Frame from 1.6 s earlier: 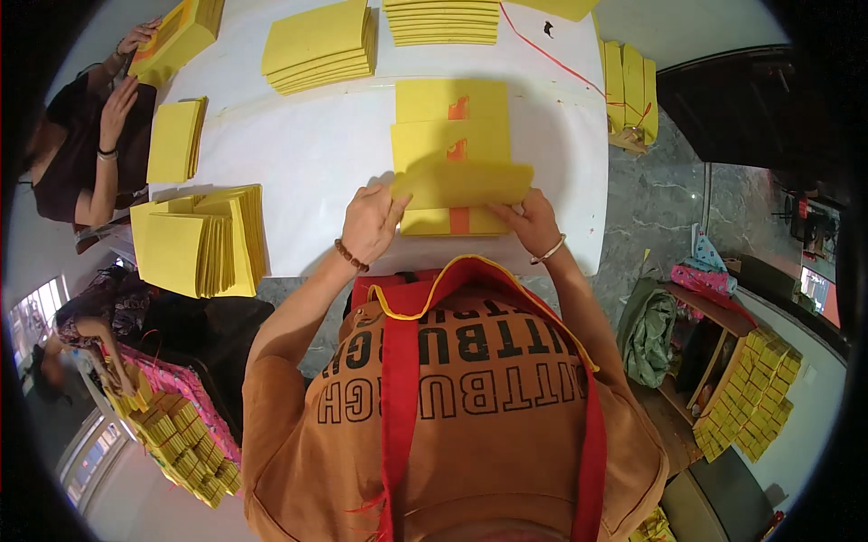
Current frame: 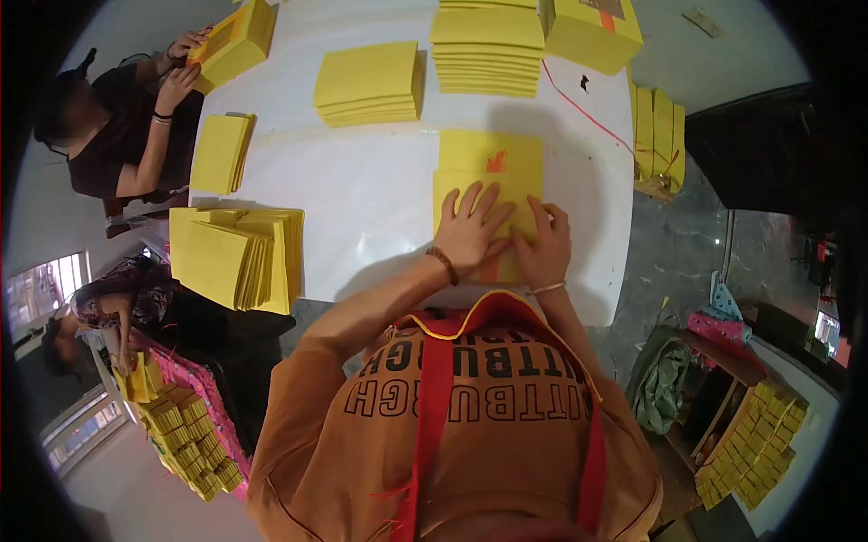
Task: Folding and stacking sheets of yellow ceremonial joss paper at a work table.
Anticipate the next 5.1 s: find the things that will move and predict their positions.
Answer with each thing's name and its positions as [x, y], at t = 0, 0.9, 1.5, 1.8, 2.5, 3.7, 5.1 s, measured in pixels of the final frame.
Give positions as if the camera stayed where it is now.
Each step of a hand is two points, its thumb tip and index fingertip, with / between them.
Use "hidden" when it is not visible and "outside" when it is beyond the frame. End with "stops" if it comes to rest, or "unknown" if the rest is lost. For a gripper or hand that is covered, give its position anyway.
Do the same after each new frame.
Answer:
yellow joss paper bundle: [486, 210] [482, 207] [484, 203] [477, 197] [380, 78] [362, 69] [362, 69]
left hand: [503, 240]/[510, 203] [474, 228]/[472, 188] [489, 244]/[512, 207] [468, 209]/[490, 188] [354, 98]/[382, 72] [452, 244]/[469, 216] [459, 273]/[480, 245]
right hand: [515, 229]/[526, 201] [469, 231]/[480, 190] [519, 218]/[530, 170] [570, 202]/[574, 183] [579, 215]/[578, 200] [512, 236]/[515, 219] [550, 218]/[528, 198]

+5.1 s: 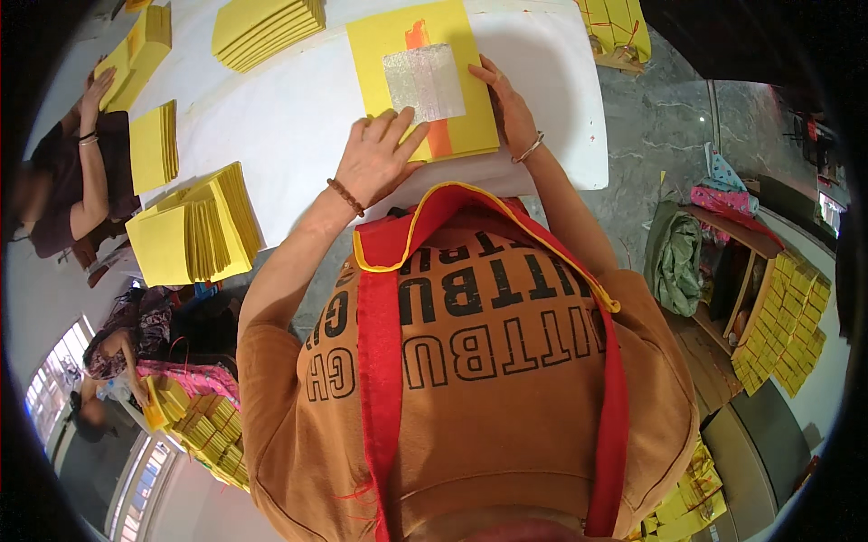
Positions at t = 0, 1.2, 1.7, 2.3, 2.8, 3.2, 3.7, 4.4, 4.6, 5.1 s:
left hand: [414, 163]/[425, 124] [403, 134]/[402, 132] [400, 131]/[401, 133] [387, 147]/[388, 107] [373, 137]/[391, 115] [385, 121]/[384, 116] [383, 112]/[368, 96] [456, 108]/[442, 62] [444, 111]/[441, 70] [425, 101]/[425, 64]

